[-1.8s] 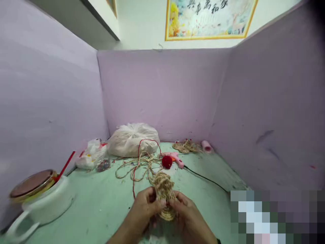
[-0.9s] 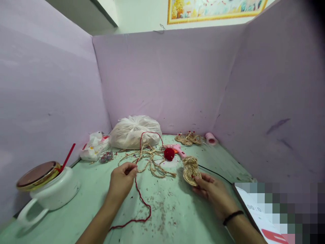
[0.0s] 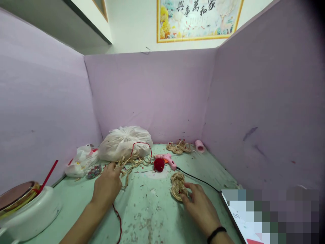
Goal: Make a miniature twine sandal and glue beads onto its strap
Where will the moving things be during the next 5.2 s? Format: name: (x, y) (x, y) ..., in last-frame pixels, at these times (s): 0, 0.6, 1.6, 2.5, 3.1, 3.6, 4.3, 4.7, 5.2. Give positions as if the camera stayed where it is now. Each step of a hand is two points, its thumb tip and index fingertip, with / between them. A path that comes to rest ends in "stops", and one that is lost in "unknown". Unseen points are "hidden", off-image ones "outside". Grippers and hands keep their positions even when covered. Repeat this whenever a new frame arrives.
miniature woven twine sandal: (178, 186) (178, 185) (178, 185) (174, 184) (151, 207) (145, 212) (148, 208) (150, 209) (145, 204)
braided tan twine strand: (129, 166) (125, 182) (132, 179) (125, 182) (123, 182) (124, 182) (123, 183) (124, 183) (121, 183)
left hand: (117, 174)/(123, 172) (153, 207)/(152, 220) unknown
right hand: (183, 193)/(182, 185) (153, 210)/(154, 196) (153, 217)/(150, 219) (172, 193)/(176, 193) (154, 208)/(157, 209) (154, 217)/(155, 217) (160, 220)/(159, 217) (160, 219)/(158, 215) (149, 211)/(152, 213)

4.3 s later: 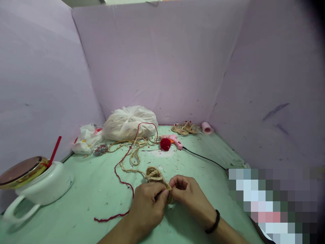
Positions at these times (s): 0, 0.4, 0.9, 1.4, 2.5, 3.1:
miniature woven twine sandal: (158, 182) (160, 182) (156, 178) (156, 178) (159, 176) (173, 184)
left hand: (166, 191)/(167, 204) (167, 189)/(168, 197) (164, 183)/(162, 193) (166, 181)/(167, 187) (167, 180)/(168, 193) (90, 145)/(95, 151)
right hand: (171, 192)/(171, 190) (171, 191)/(169, 188) (162, 185)/(163, 187) (167, 179)/(167, 185) (170, 175)/(172, 179) (174, 173)/(175, 175)

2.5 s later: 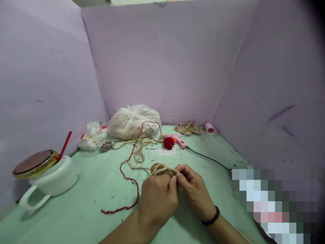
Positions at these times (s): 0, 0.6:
miniature woven twine sandal: (164, 172) (177, 181)
left hand: (171, 176)/(171, 189) (98, 141)/(102, 147)

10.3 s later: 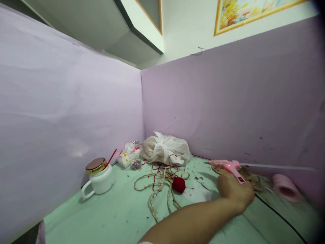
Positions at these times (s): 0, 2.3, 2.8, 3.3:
pink hot glue gun: (230, 167) (235, 171) stops
white plastic bag of dried husks: (166, 150) (176, 127) (176, 136) (176, 148)
left hand: (249, 186)/(246, 185) (164, 117)/(161, 116) unknown

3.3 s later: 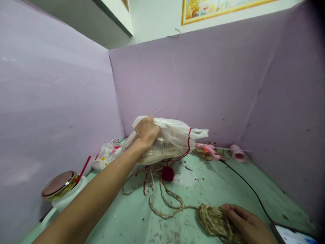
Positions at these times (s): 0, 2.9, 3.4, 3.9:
miniature woven twine sandal: (218, 222) outside hidden hidden
white plastic bag of dried husks: (162, 141) outside outside outside
left hand: (155, 125)/(154, 124) outside outside outside/(150, 238)
right hand: (219, 208)/(223, 217) outside outside outside

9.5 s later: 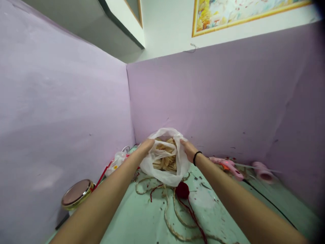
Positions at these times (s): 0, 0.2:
left hand: (159, 135)/(158, 136) (152, 153)/(155, 147)
right hand: (178, 136)/(176, 136) (181, 141)/(185, 131)

